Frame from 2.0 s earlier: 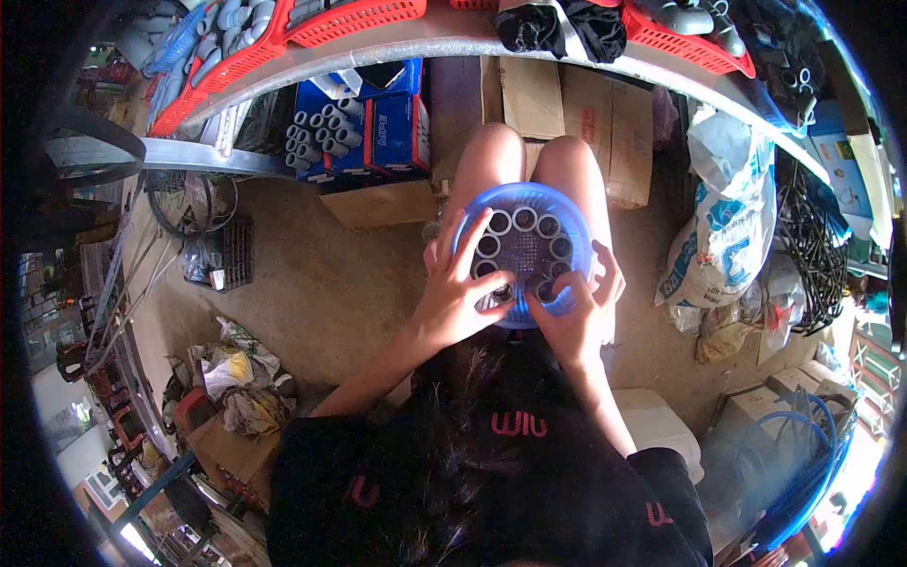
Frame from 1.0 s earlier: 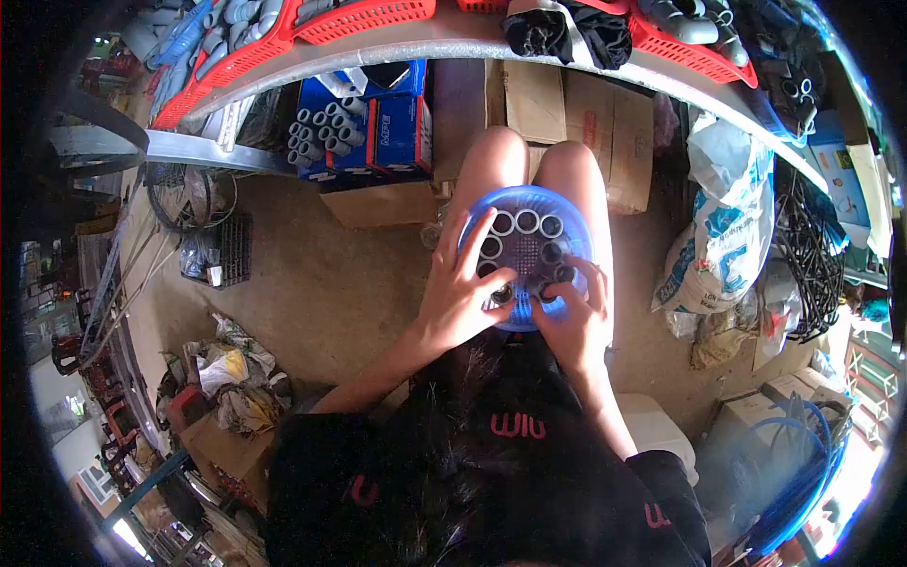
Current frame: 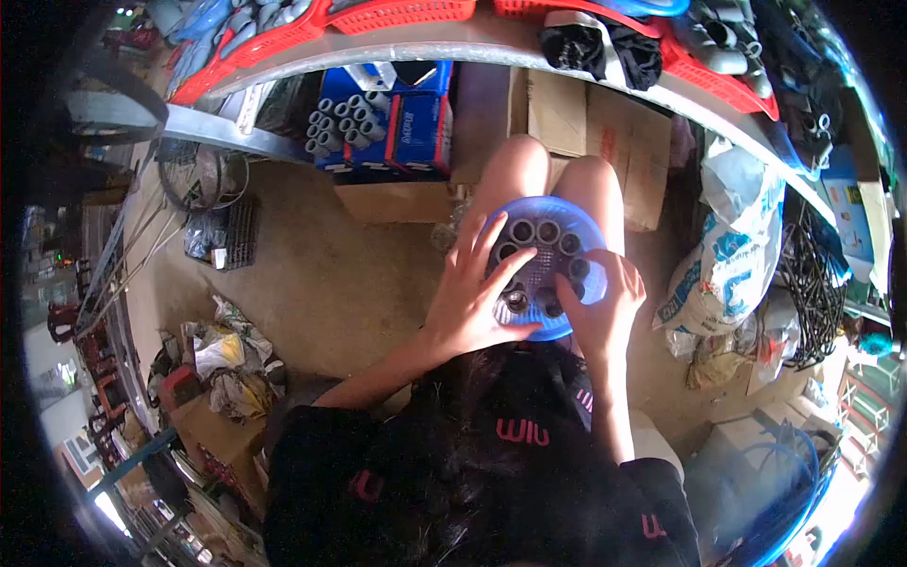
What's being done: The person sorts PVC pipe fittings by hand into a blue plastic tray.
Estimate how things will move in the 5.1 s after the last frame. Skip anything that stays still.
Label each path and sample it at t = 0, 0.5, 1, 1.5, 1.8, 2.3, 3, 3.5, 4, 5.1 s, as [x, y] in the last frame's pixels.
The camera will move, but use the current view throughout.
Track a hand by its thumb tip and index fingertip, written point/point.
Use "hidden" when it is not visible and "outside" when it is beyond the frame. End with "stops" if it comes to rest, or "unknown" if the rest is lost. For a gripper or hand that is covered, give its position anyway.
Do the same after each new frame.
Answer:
grey PVC pipe fitting: hidden hidden [364, 147] [404, 191] [547, 308] [577, 307] [535, 311] [537, 319] [530, 310] [530, 310]
grey PVC pipe fitting: hidden hidden hidden hidden hidden [479, 294] hidden hidden hidden [506, 276]
left hand: [527, 315]/[533, 248] [374, 133]/[362, 110] [376, 138]/[376, 119] [389, 211]/[378, 191] [524, 322]/[532, 298] [465, 264]/[480, 268] [505, 314]/[522, 287] [504, 316]/[520, 288] [512, 321]/[527, 289] [507, 288]/[516, 251]
right hand: [564, 281]/[589, 257] [600, 281]/[633, 252] [598, 274]/[622, 249] [554, 317]/[557, 298] [556, 321]/[559, 284] [572, 320]/[583, 291] [540, 329]/[539, 299] [533, 332]/[532, 307] [550, 333]/[555, 283] [556, 331]/[553, 294]

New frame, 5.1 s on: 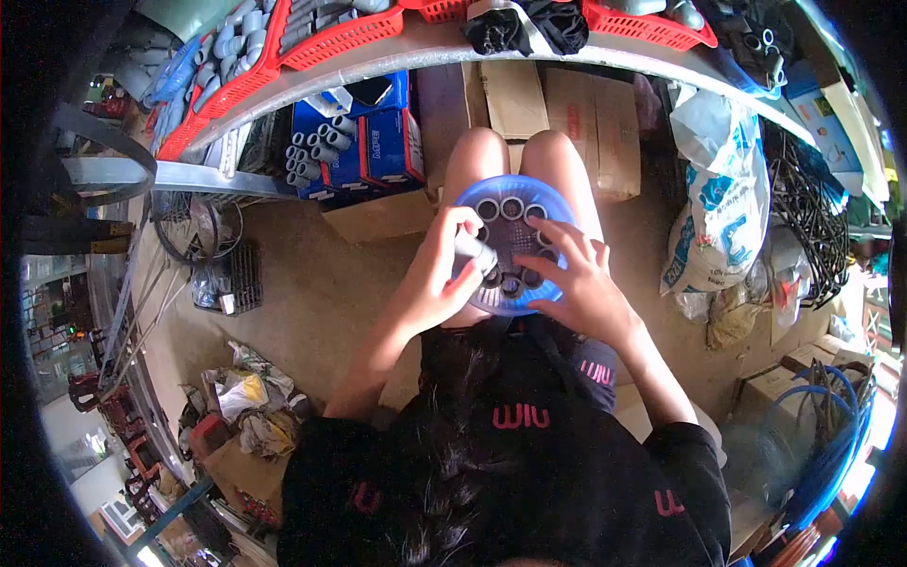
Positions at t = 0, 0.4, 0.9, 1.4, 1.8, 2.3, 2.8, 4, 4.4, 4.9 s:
grey PVC pipe fitting: [475, 252] [484, 245] [494, 237] [503, 230] stops
grey PVC pipe fitting: hidden hidden hidden hidden hidden hidden [425, 180] [497, 253] stops
grey PVC fitting with brass thread: hidden hidden hidden hidden hidden hidden hidden [440, 288] [446, 289] [458, 241]
left hand: [478, 263]/[476, 225] [500, 252]/[505, 238] [355, 192]/[347, 189] [368, 128]/[349, 108] [360, 118]/[352, 114] [375, 112]/[362, 109] [450, 199]/[422, 164] [424, 261]/[437, 234] [431, 267]/[439, 233] [460, 257]/[435, 223]
right hand: [539, 299]/[526, 262] [550, 267]/[550, 242] [516, 247]/[510, 234] [539, 257]/[549, 226] [573, 244]/[574, 229] [566, 231]/[564, 210] [509, 242]/[515, 182] [511, 267]/[496, 241] [512, 265]/[503, 246] [521, 262]/[527, 228]

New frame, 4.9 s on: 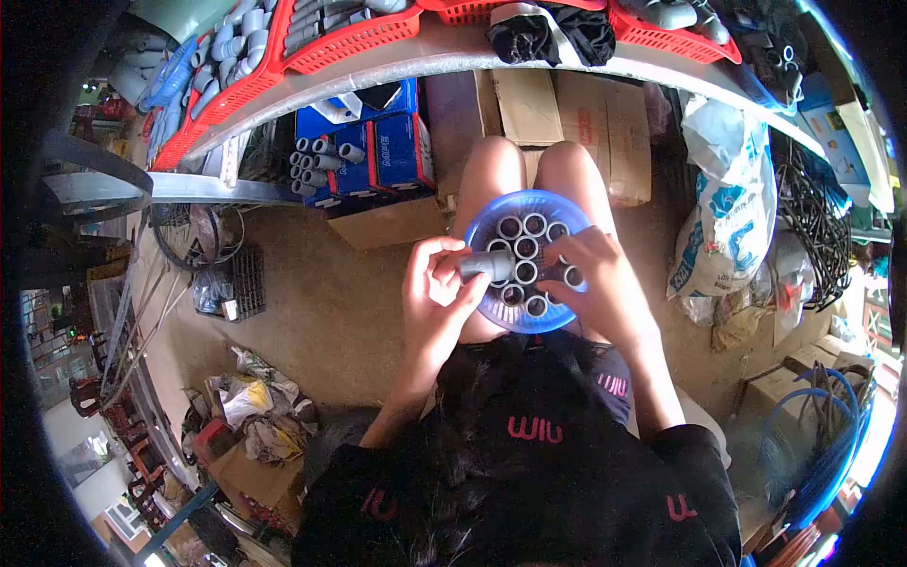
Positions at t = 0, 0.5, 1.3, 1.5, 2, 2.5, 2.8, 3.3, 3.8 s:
grey PVC fitting with brass thread: [486, 265] [581, 246] [546, 260] [545, 255] [545, 253] [545, 253] hidden hidden hidden
grey PVC pipe fitting: [351, 153] [351, 153] [351, 153] [351, 153] [351, 153] [394, 149] [545, 260] [561, 274] [551, 278]
left hand: [487, 282]/[461, 246] [544, 286]/[533, 246] [522, 285]/[521, 276] [516, 273]/[512, 265] [350, 178]/[341, 167] [391, 156]/[378, 152] [549, 281]/[532, 244] [528, 296]/[546, 250] [529, 296]/[538, 236]
right hand: [549, 286]/[557, 252] [586, 259]/[591, 215] [554, 269]/[545, 245] [554, 268]/[548, 248] [583, 267]/[579, 249] [575, 266]/[581, 220] [556, 278]/[555, 240] [563, 284]/[567, 248] [552, 294]/[548, 260]

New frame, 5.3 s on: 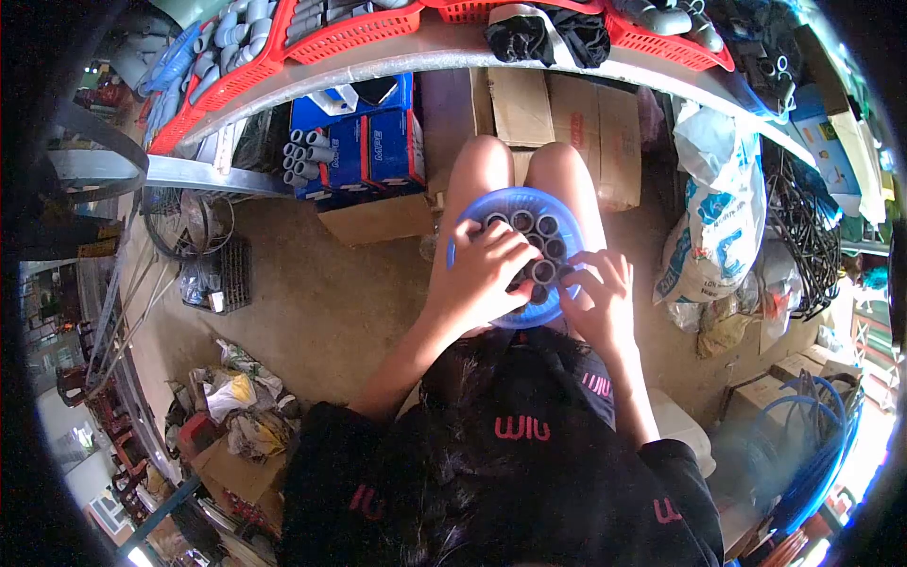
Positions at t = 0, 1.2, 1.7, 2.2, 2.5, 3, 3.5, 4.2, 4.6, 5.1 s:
grey PVC fitting with brass thread: hidden [450, 217] [476, 198] [493, 217] hidden hidden hidden hidden hidden hidden
grey PVC pipe fitting: hidden hidden [580, 206] [546, 205] [526, 211] hidden hidden hidden hidden hidden
grey PVC fitting with brass thread: hidden hidden hidden hidden hidden hidden [542, 231] [596, 207] [546, 221] [550, 217]
left hand: [526, 283]/[535, 260] [452, 230]/[444, 193] [486, 215]/[485, 187] [497, 235]/[495, 232] [494, 232]/[502, 211] [490, 232]/[501, 210] [516, 272]/[517, 200] [515, 275]/[523, 209] [517, 270]/[517, 207] [521, 275]/[540, 217]
right hand: [565, 291]/[568, 283] [490, 241]/[501, 213] [603, 190]/[584, 170] [548, 221]/[547, 187] [529, 221]/[520, 195] [529, 235]/[521, 202] [545, 243]/[551, 213] [587, 192]/[588, 171] [551, 232]/[543, 207] [567, 261]/[572, 227]

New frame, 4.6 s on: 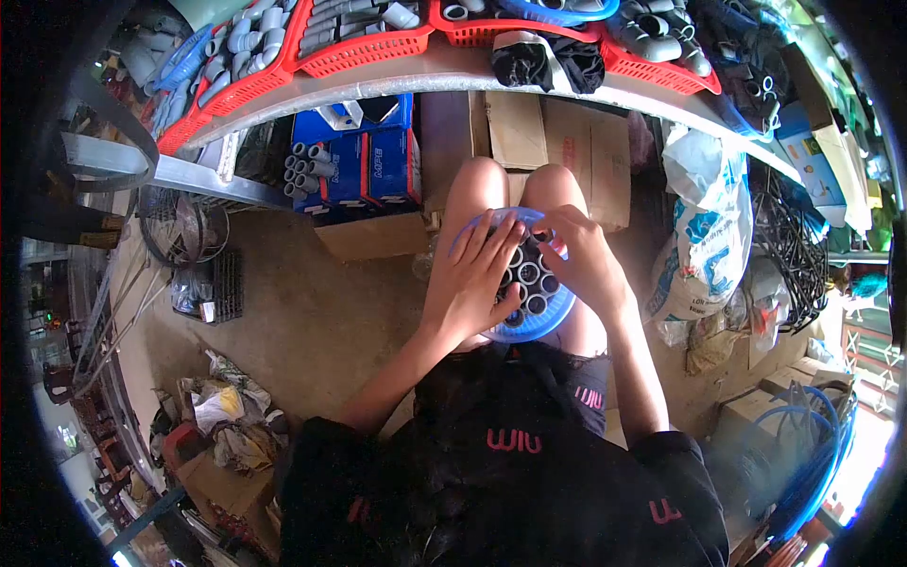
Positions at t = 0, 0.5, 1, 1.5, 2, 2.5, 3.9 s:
grey PVC fitting with brass thread: hidden hidden hidden hidden [611, 250] [560, 251] [553, 258]
grey PVC pipe fitting: hidden hidden hidden hidden [554, 283] [554, 283] [587, 290]
left hand: [513, 285]/[515, 225] [517, 289]/[537, 234] [519, 289]/[545, 242] stops
right hand: [546, 248]/[539, 225] [562, 276]/[566, 244] [560, 279]/[565, 249] [539, 294]/[556, 249] [611, 254]/[603, 237] [556, 272]/[555, 236] [574, 302]/[585, 275]

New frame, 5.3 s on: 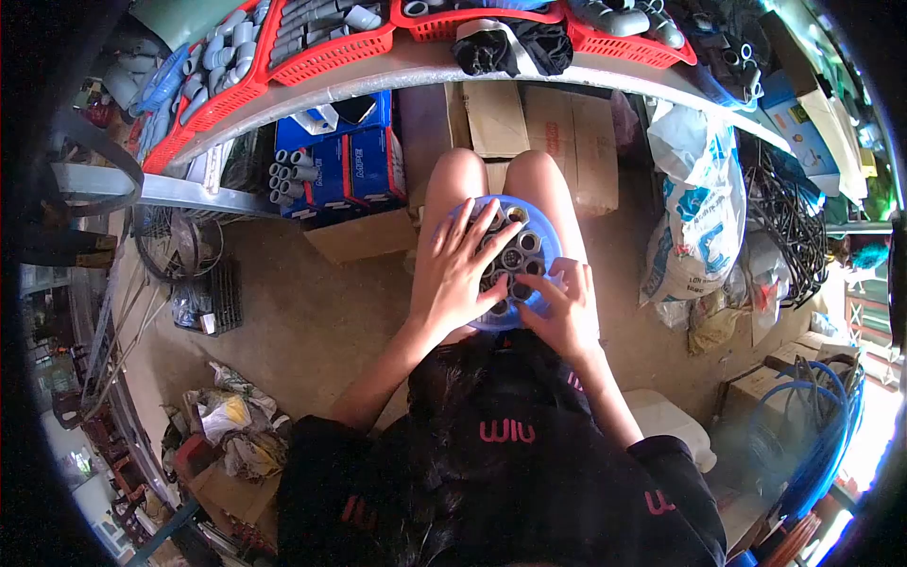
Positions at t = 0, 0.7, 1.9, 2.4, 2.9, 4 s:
grey PVC pipe fitting: [522, 289] [546, 305] [519, 295] stops
grey PVC pipe fitting: hidden hidden [459, 250] [444, 256] [424, 251] [438, 280]
left hand: [499, 277]/[518, 224] [504, 274]/[517, 222] [452, 262]/[441, 241] [432, 255]/[424, 254] [396, 253]/[393, 249] [431, 295]/[422, 261]
right hand: [523, 308]/[525, 280] [542, 322]/[541, 278] [495, 242]/[479, 221] [522, 238]/[512, 227] [451, 262]/[438, 219] [478, 256]/[451, 223]

